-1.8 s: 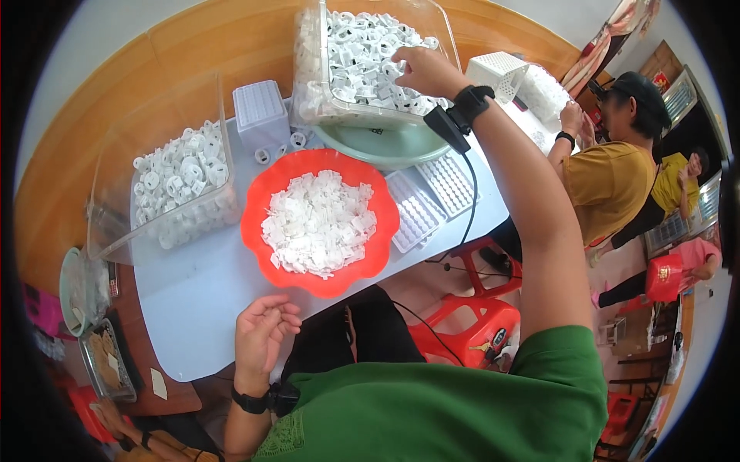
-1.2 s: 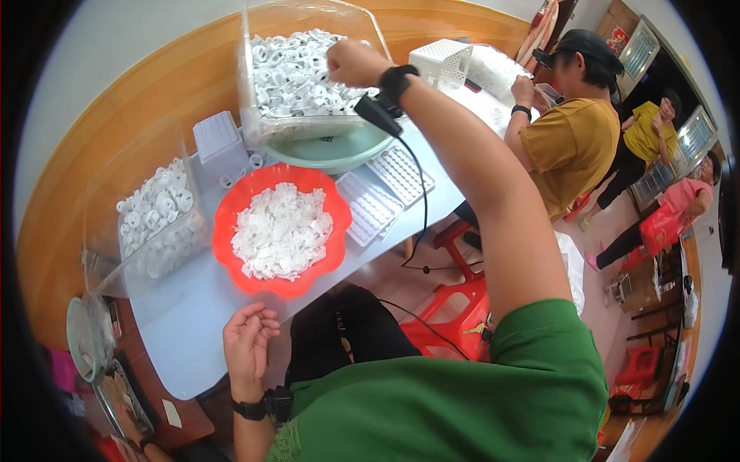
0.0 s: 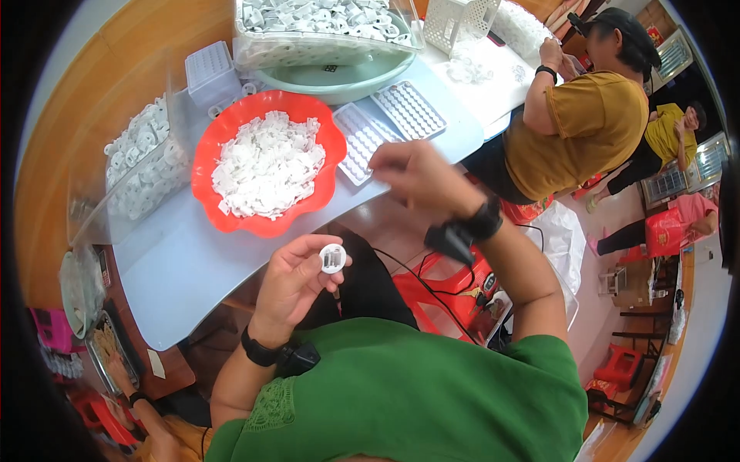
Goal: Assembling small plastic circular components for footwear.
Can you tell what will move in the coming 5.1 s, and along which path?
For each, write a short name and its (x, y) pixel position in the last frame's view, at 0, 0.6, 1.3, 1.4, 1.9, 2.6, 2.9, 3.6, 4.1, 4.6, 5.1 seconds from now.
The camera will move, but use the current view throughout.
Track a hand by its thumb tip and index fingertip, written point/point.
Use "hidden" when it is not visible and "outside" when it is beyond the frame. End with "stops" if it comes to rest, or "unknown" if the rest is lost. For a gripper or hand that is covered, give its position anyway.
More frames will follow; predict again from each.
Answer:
round white plastic housing: (332, 258) (327, 254) (321, 260) (323, 259) (327, 290) (334, 307) (323, 286) (328, 260) (326, 271) (321, 268) (327, 284)
small silver button battery: hidden hidden hidden hidden (332, 291) (336, 307) hidden hidden hidden hidden hidden
left hand: (317, 255)/(336, 239) (320, 256)/(332, 240) (308, 259)/(324, 247) (308, 260)/(325, 247) (312, 292)/(327, 273) (326, 310)/(338, 292) (313, 288)/(325, 273) (315, 260)/(332, 249) (313, 271)/(329, 258) (308, 268)/(324, 255) (307, 286)/(329, 268)
right hand: (380, 177)/(374, 173) (415, 86)/(413, 84) (422, 99)/(424, 97) (416, 138)/(414, 136) (342, 289)/(349, 290) (340, 303)/(348, 292) (390, 204)/(391, 203) (400, 93)/(395, 87) (405, 90)/(405, 89) (430, 82)/(428, 81) (395, 240)/(393, 238)

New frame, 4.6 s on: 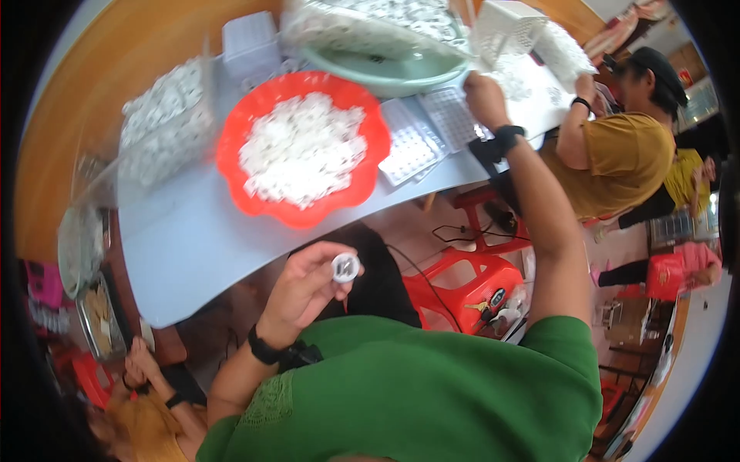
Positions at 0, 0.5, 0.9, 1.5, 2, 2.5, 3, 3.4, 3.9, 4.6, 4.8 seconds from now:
round white plastic housing: (345, 267) (350, 284) (361, 315) (373, 327) (370, 325) (369, 321) (370, 329) (364, 317) (335, 275) (340, 311) (340, 314)
small silver button battery: hidden hidden (391, 319) (384, 326) (373, 326) (372, 321) hidden hidden hidden hidden hidden
left hand: (331, 265)/(349, 253) (329, 285)/(353, 267) (344, 315)/(363, 299) (357, 328)/(375, 310) (359, 328)/(373, 307) (363, 320)/(376, 305) (362, 332)/(377, 317) (352, 320)/(368, 300) (318, 276)/(336, 257) (348, 325)/(346, 297) (349, 329)/(347, 303)
right hand: (469, 89)/(467, 89) (428, 248)/(426, 246) (397, 321)/(394, 315) (394, 325)/(399, 327) (384, 326)/(386, 330) (384, 318)/(392, 318) (375, 329)/(386, 320) (373, 322)/(378, 308) (375, 274)/(379, 268) (363, 316)/(355, 318) (366, 318)/(357, 319)

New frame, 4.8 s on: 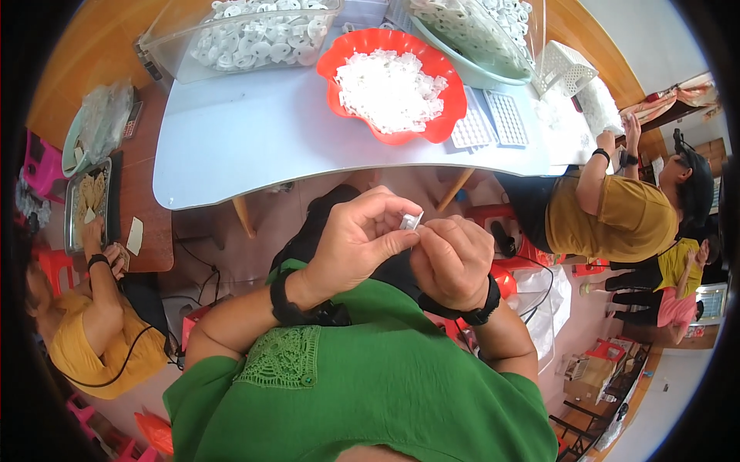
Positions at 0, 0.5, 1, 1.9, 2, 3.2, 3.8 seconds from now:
round white plastic housing: (410, 221) (412, 223) (372, 183) (344, 176) (343, 178) (395, 224) (394, 223)
left hand: (415, 237)/(420, 212) (417, 238)/(423, 216) (356, 175)/(377, 165) (327, 168)/(348, 162) (327, 169)/(348, 163) (380, 218)/(403, 205) (377, 219)/(400, 205)
right hand: (423, 238)/(424, 230) (424, 240)/(429, 236) (451, 117)/(449, 116) (426, 85)/(422, 81) (429, 86)/(423, 81) (439, 224)/(437, 216) (430, 237)/(427, 214)

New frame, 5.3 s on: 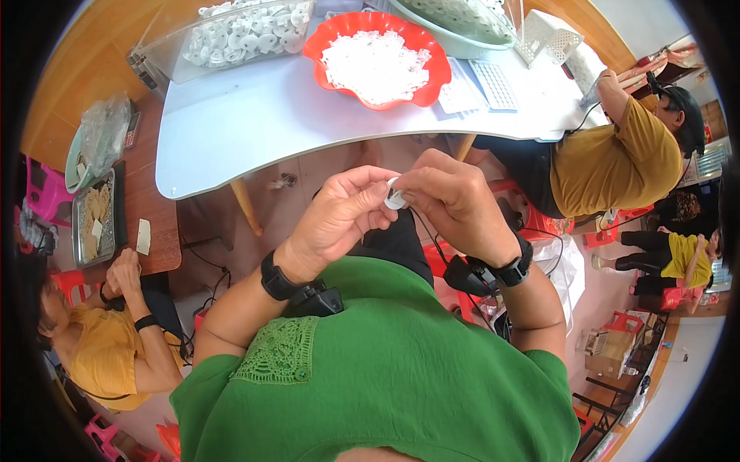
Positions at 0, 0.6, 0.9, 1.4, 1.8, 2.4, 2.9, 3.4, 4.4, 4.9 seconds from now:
round white plastic housing: (394, 194) (397, 196) (397, 195) (391, 199) (387, 199) (405, 201) (400, 200) (395, 173) hidden hidden
small white plastic cover: (397, 188) (398, 194) (397, 194) (391, 198) (387, 198) (405, 199) (401, 199) (395, 173) hidden hidden
left hand: (379, 185)/(399, 178) (381, 190)/(401, 180) (388, 192)/(403, 178) (385, 195)/(397, 182) (383, 191)/(395, 184) (398, 199)/(411, 181) (399, 194)/(411, 182) (391, 171)/(401, 162) (301, 36)/(321, 26) (287, 102)/(297, 97)
right hand: (411, 195)/(407, 187) (406, 195)/(415, 182) (401, 196)/(413, 184) (401, 199)/(408, 197) (396, 201)/(400, 198) (412, 204)/(418, 199) (407, 203)/(410, 196) (413, 190)/(411, 173) (439, 173)/(437, 170) (451, 147)/(449, 146)

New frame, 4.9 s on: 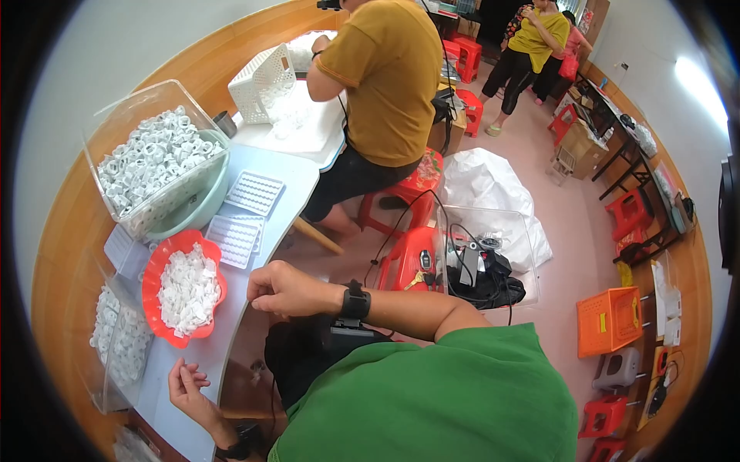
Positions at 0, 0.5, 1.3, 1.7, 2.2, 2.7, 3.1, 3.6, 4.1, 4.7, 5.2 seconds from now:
bunch of keys with black fob: (423, 267) (423, 267) (423, 267) (423, 267) (423, 267) (423, 267) (423, 267) (423, 267) (421, 260) (407, 258) (404, 234)
left hand: (183, 367)/(183, 357) (184, 373)/(183, 364) (197, 368)/(196, 361) (199, 367)/(197, 360) (198, 369)/(197, 363) (185, 366)/(183, 357) (183, 365)/(182, 359) (193, 369)/(192, 362) stops
right hand: (257, 305)/(257, 303) (259, 305)/(259, 303) (268, 295)/(266, 294) (271, 287)/(269, 286) (272, 291)/(270, 289) (322, 304)/(322, 304) (388, 275)/(391, 266) (411, 272)/(414, 270) (407, 275)/(410, 274) (407, 251)/(410, 254) (414, 218)/(408, 224)

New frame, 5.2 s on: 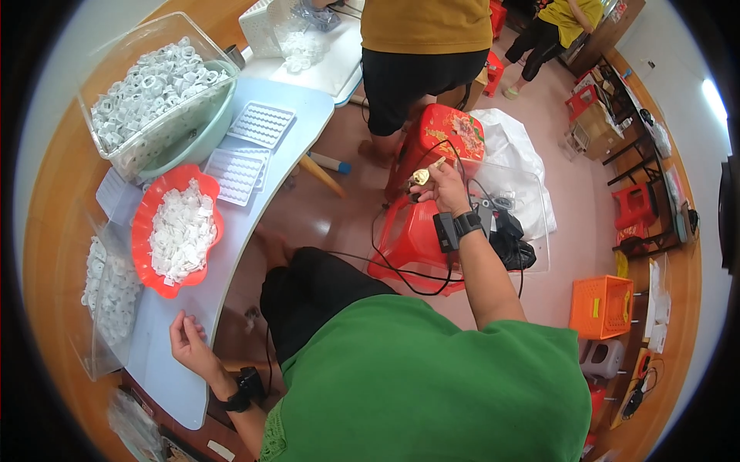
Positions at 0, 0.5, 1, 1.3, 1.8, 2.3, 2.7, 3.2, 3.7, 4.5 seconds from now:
bunch of keys with black fob: (422, 180) (406, 188) (383, 226) (369, 240) (397, 194) (437, 175) (412, 211) (427, 193) (436, 227) (436, 227)
left hand: (185, 319)/(183, 310) (298, 266)/(305, 255) (353, 245)/(356, 249) (335, 244)/(333, 249) (292, 227)/(301, 224) (271, 267)/(280, 269) (268, 289)/(274, 289) (280, 295)/(285, 295) (283, 302)/(287, 300) (177, 323)/(179, 317)
right hand: (432, 165)/(425, 170) (437, 146)/(428, 157) (418, 172)/(404, 187) (382, 213)/(371, 203) (405, 175)/(392, 186) (446, 154)/(435, 157) (417, 216)/(416, 210) (422, 205)/(425, 202) (455, 221)/(464, 219) (251, 92)/(255, 89)

